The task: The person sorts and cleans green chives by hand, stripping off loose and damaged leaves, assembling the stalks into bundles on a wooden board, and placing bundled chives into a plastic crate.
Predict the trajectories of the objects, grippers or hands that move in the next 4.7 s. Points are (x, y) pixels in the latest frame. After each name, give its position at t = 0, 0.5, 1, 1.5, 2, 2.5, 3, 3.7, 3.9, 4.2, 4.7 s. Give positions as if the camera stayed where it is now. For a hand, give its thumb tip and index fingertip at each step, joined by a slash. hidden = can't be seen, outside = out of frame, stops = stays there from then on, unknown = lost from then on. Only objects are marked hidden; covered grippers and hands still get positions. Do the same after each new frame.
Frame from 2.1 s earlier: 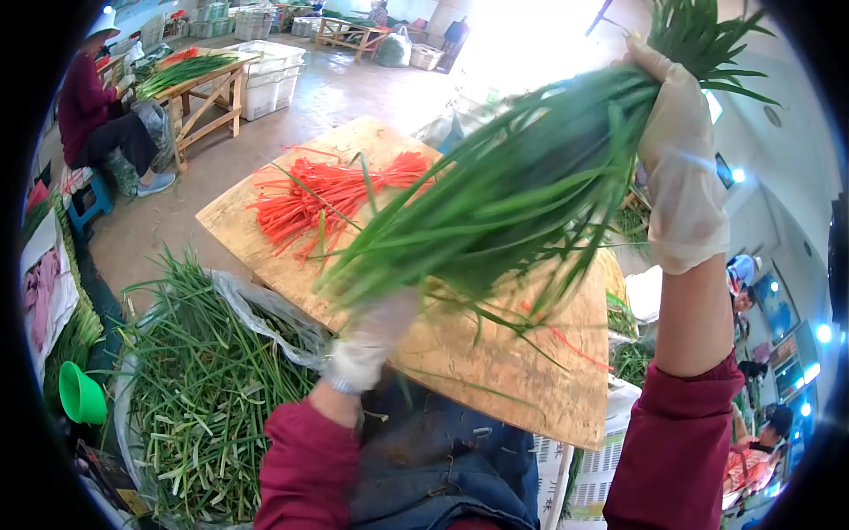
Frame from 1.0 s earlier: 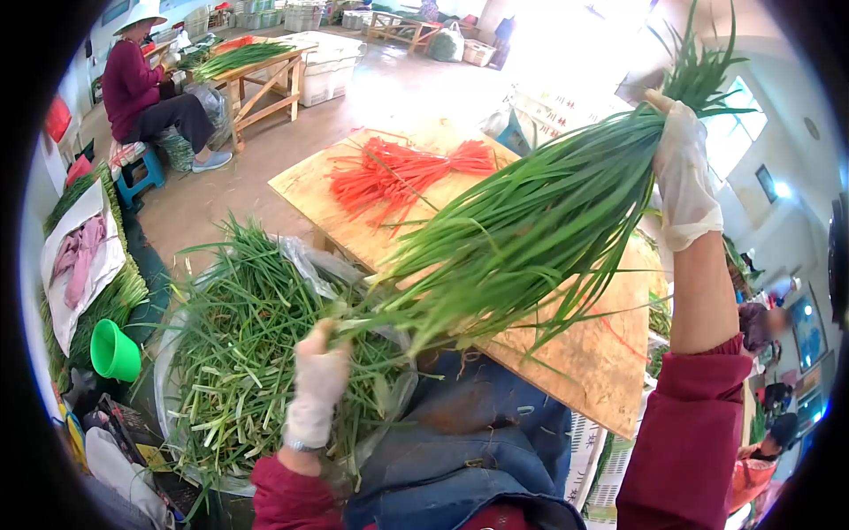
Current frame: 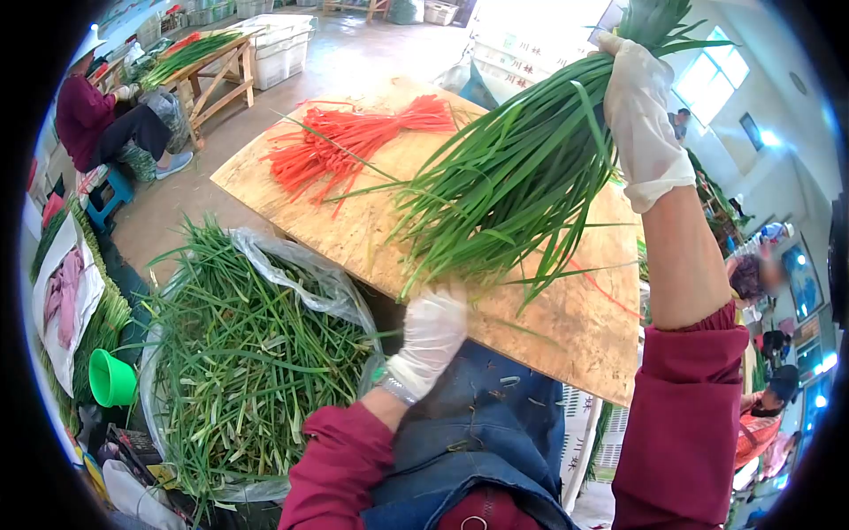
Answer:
large bunch of green chives: (531, 166) (526, 165) (524, 164) (522, 170) (527, 163) (566, 128) (546, 128) (539, 142) (547, 149) (536, 145) (532, 151)
left hand: (458, 303)/(450, 284) (255, 389)/(249, 364) (486, 291)/(493, 260) (487, 283)/(499, 256) (473, 287)/(474, 272) (198, 395)/(194, 388) (447, 271)/(440, 262) (269, 357)/(273, 357) (215, 397)/(208, 387) (480, 332)/(468, 306) (234, 387)/(226, 380)
right hand: (602, 44)/(606, 58) (591, 45)/(601, 51) (605, 39)/(604, 47) (602, 47)/(600, 60) (623, 40)/(621, 46) outside outside outside/(668, 1) outside/(673, 5) (693, 0)/(668, 5) outside/(660, 9)

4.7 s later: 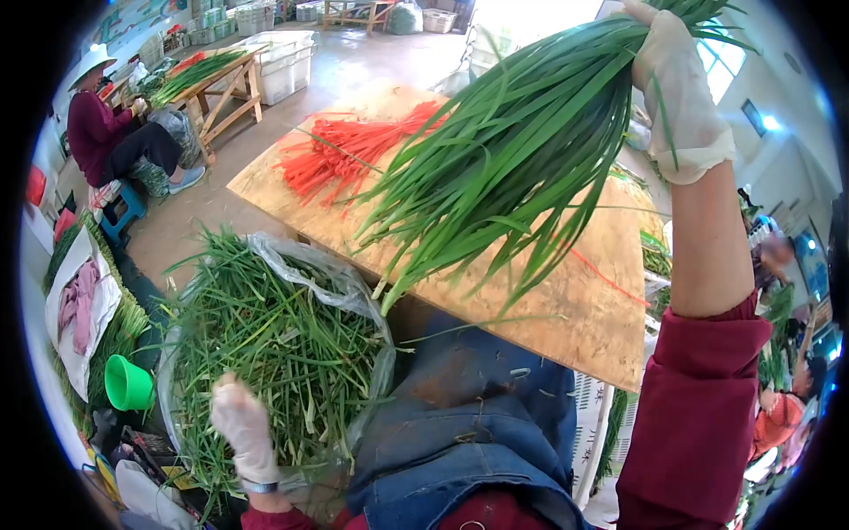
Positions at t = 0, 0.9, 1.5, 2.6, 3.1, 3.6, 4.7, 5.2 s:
large bunch of green chives: (520, 143) (495, 157) (433, 242) (422, 240) stops
small bundle of cleaned chives: hidden hidden hidden (504, 280) (502, 288) (577, 282) (516, 299) (512, 302)
left hand: (251, 374)/(243, 367) (200, 409)/(205, 405) (166, 400)/(177, 396) (233, 381)/(224, 372) (472, 362)/(453, 353) (312, 378)/(309, 366) (473, 350)/(471, 349) (459, 351)/(459, 350)
right hand: outside outside (513, 63)/(495, 76) (500, 285)/(482, 290) (496, 298)/(476, 303) (569, 284)/(555, 292) (483, 319)/(483, 320) (489, 323)/(485, 331)

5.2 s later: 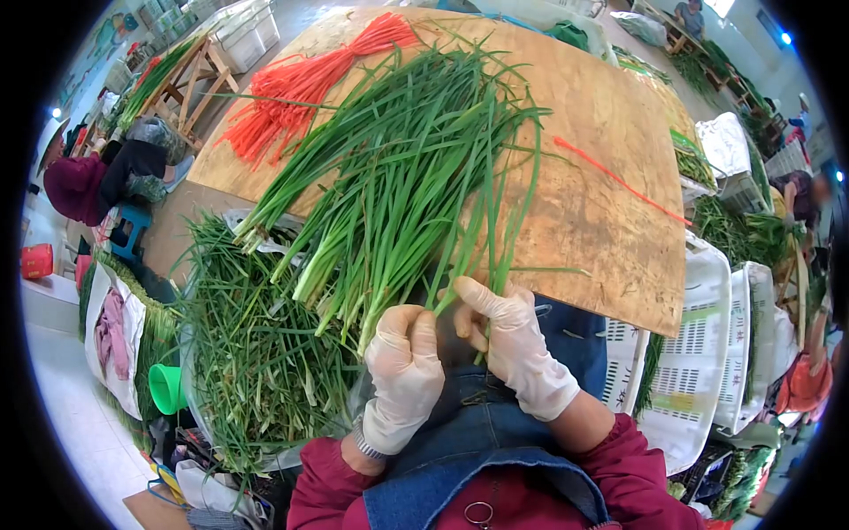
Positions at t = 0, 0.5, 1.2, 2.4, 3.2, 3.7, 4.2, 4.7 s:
small bundle of cleaned chives: (491, 245) (480, 261) (447, 257) (488, 245) (470, 256) stops
left hand: (425, 319)/(426, 316) (229, 395)/(228, 387) (387, 316)/(383, 314) (398, 283)/(395, 281) (348, 342)/(346, 345) (421, 352)/(414, 339) (426, 338)/(420, 335) (413, 337)/(423, 340)
right hand: (458, 279)/(458, 288) (452, 292)/(443, 294) (399, 281)/(405, 282) (441, 276)/(438, 283) (427, 285)/(423, 278) (433, 285)/(420, 281) (426, 295)/(425, 283) (438, 289)/(419, 277)

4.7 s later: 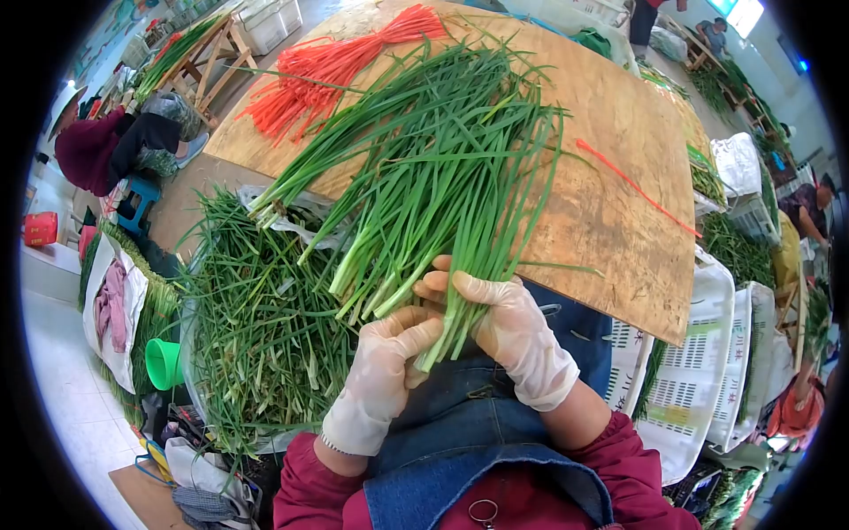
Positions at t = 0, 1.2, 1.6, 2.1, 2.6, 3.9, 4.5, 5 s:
small bundle of cleaned chives: (488, 245) (502, 250) (511, 243) (498, 248) (506, 241) (501, 241) (560, 203) (528, 215)
left hand: (432, 321)/(440, 325) (462, 324)/(475, 298) (470, 278)/(469, 276) (242, 309)/(239, 299) (391, 315)/(388, 310) (434, 300)/(429, 301) (373, 235)/(370, 235) (214, 366)/(209, 362)
right hand: (461, 274)/(442, 261) (502, 256)/(466, 259) (509, 252)/(469, 259) (507, 254)/(462, 268) (474, 281)/(457, 285) (478, 287)/(467, 279) (548, 229)/(518, 236) (505, 241)/(489, 241)

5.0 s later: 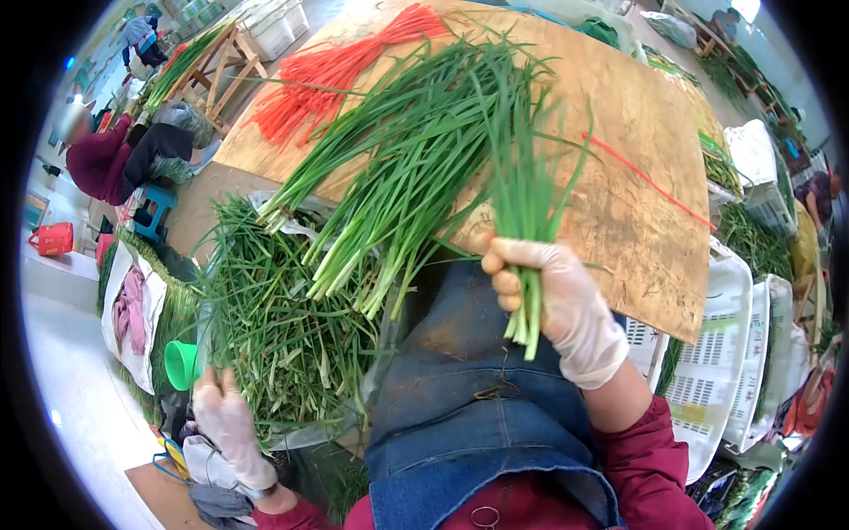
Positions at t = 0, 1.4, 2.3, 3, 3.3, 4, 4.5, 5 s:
small bundle of cleaned chives: (525, 212) (491, 230) (500, 231) (496, 235) (500, 234) (490, 224) (488, 227) (485, 232)
left hand: (225, 365)/(220, 362) (431, 308)/(440, 315) (449, 311)/(438, 306) (334, 336)/(345, 339) (259, 354)/(256, 352) (432, 303)/(430, 302) (401, 308)/(406, 310) (290, 367)/(281, 360)
right hand: (502, 239)/(487, 239) (457, 280)/(446, 278) (470, 273)/(467, 272) (463, 285)/(461, 275) (478, 281)/(467, 279) (446, 265)/(449, 263) (443, 268)/(439, 272) (456, 274)/(447, 259)

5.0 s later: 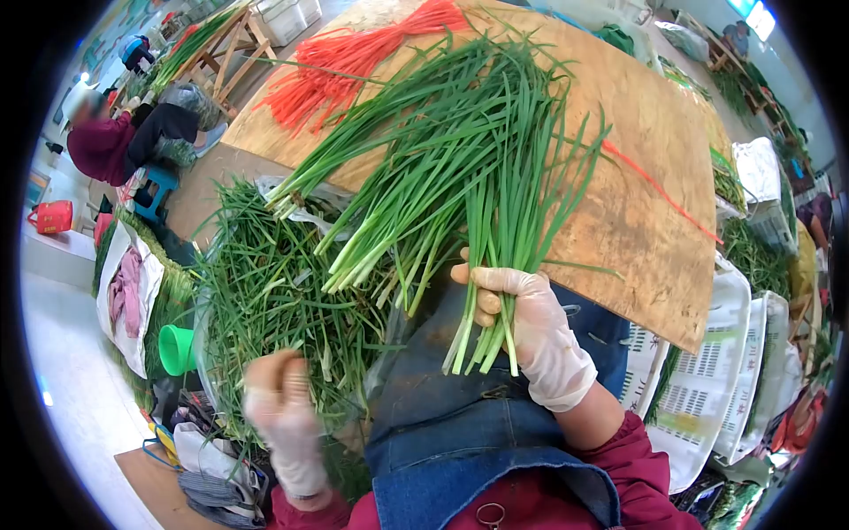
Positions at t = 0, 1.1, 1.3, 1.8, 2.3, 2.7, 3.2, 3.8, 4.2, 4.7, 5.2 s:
small bundle of cleaned chives: (508, 232) (523, 215) (525, 211) (529, 214) (500, 222) (496, 228) (497, 225) (491, 234) (512, 231) (508, 234) (494, 238)
left hand: (297, 361)/(288, 353) (386, 271)/(376, 272) (240, 362)/(238, 360) (430, 285)/(425, 270) (436, 283)/(437, 291) (427, 305)/(431, 311) (233, 398)/(230, 398) (424, 308)/(425, 317) (427, 347)/(423, 338) (414, 309)/(409, 295) (412, 340)/(417, 323)
right hand: (477, 272)/(467, 257) (500, 253)/(484, 244) (499, 242)/(491, 243) (504, 244)/(497, 243) (456, 265)/(460, 271) (449, 269)/(452, 272) (456, 261)/(452, 266) (448, 271)/(443, 270) (474, 280)/(476, 289) (477, 272)/(475, 274) (479, 283)/(464, 276)

